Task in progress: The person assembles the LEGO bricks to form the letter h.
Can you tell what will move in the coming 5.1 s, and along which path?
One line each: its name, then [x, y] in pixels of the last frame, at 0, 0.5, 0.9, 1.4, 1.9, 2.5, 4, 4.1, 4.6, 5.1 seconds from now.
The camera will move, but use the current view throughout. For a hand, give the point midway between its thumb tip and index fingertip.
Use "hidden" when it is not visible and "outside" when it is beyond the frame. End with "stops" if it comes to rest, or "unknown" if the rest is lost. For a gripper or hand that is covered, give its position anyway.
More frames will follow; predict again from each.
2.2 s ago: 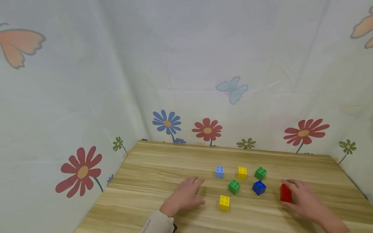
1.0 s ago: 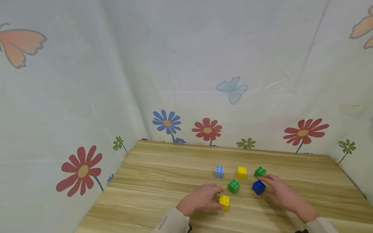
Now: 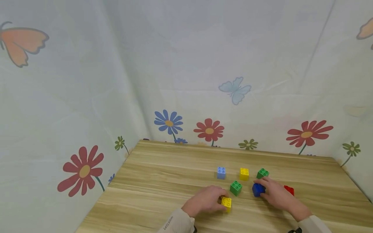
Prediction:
yellow square brick: [227, 205] [227, 205] [226, 204] [226, 204] [225, 205] [226, 207] [223, 207] [222, 207] [220, 206] [217, 204]
dark blue square brick: [258, 190] [255, 191] [251, 194] [240, 197] [231, 197] [227, 198] [224, 197] [223, 196] [220, 195] [219, 193]
left hand: [224, 201] [223, 201] [222, 202] [220, 202] [220, 202] [221, 200] [218, 199] [218, 198] [216, 197] [214, 196]
right hand: [251, 187] [249, 189] [244, 192] [233, 193] [225, 194] [220, 194] [216, 192] [216, 192] [214, 191] [212, 189]

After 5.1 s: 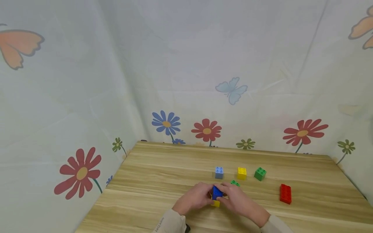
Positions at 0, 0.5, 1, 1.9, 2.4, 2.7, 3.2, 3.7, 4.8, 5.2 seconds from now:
yellow square brick: [216, 204] [213, 203] [213, 202] [214, 202] [213, 202] [214, 202] [214, 202] [213, 201] [196, 183] [191, 178]
dark blue square brick: [217, 193] [215, 192] [214, 191] [214, 191] [213, 191] [213, 191] [213, 191] [212, 190] [193, 174] [188, 169]
left hand: [212, 196] [209, 194] [207, 195] [208, 195] [208, 195] [208, 195] [208, 196] [206, 194] [189, 179] [184, 174]
right hand: [210, 189] [208, 188] [208, 189] [207, 188] [207, 189] [207, 189] [207, 190] [208, 187] [226, 183] [233, 181]

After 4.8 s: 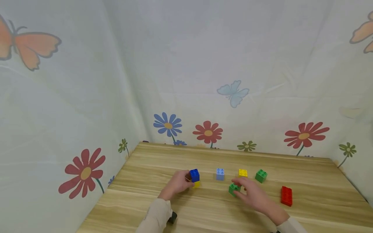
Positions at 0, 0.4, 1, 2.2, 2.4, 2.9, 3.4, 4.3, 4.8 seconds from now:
yellow square brick: [197, 184] [192, 180] [190, 177] stops
dark blue square brick: [195, 175] [189, 171] stops
left hand: [190, 180] [186, 175] [183, 174] [202, 187] [211, 189] [226, 188] [231, 187] [230, 190] [225, 190]
right hand: [227, 185] [234, 183] [244, 182] [257, 173] [258, 172] [256, 171] [252, 171] [252, 174] [249, 176]

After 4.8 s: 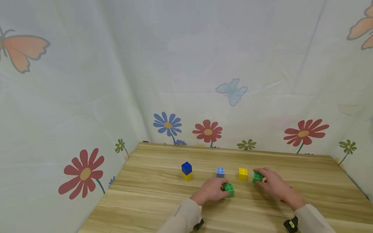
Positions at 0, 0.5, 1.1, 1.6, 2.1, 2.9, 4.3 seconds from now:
green square brick: [258, 177] [249, 179] [237, 180] [229, 181] [227, 183] stops
right hand: [249, 174] [240, 177] [229, 178] [222, 179] stops

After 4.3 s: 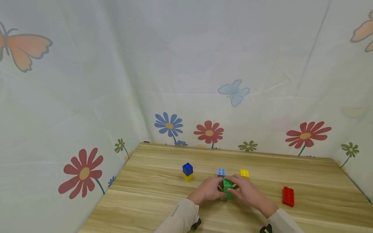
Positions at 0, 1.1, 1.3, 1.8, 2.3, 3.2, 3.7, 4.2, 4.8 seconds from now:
left hand: [223, 188] [222, 187] [223, 187] [222, 187] [222, 188] [222, 186] [218, 185] [203, 181] [186, 179]
right hand: [221, 182] [222, 180] [222, 180] [222, 181] [222, 180] [223, 179] [227, 180] [240, 179] [260, 179]

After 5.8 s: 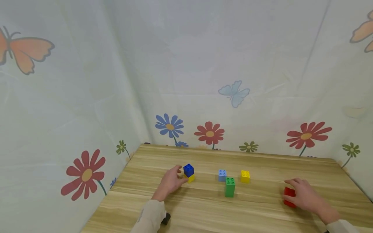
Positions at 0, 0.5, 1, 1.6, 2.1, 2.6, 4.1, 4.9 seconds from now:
yellow square brick: [191, 179] [191, 178] [192, 179] [193, 181] [197, 185] [201, 188] [207, 194] [210, 198]
dark blue square brick: [189, 170] [189, 170] [189, 170] [191, 171] [196, 176] [199, 178] [206, 184] [209, 188]
long red brick: [289, 197] [289, 197] [287, 195] [285, 193] [280, 193] [271, 193] [246, 193] [229, 191]
left hand: [182, 172] [185, 173] [186, 172] [187, 174] [192, 177] [195, 180] [202, 186] [204, 191]
right hand: [277, 188] [277, 189] [276, 189] [275, 190] [270, 192] [261, 192] [237, 192] [221, 189]

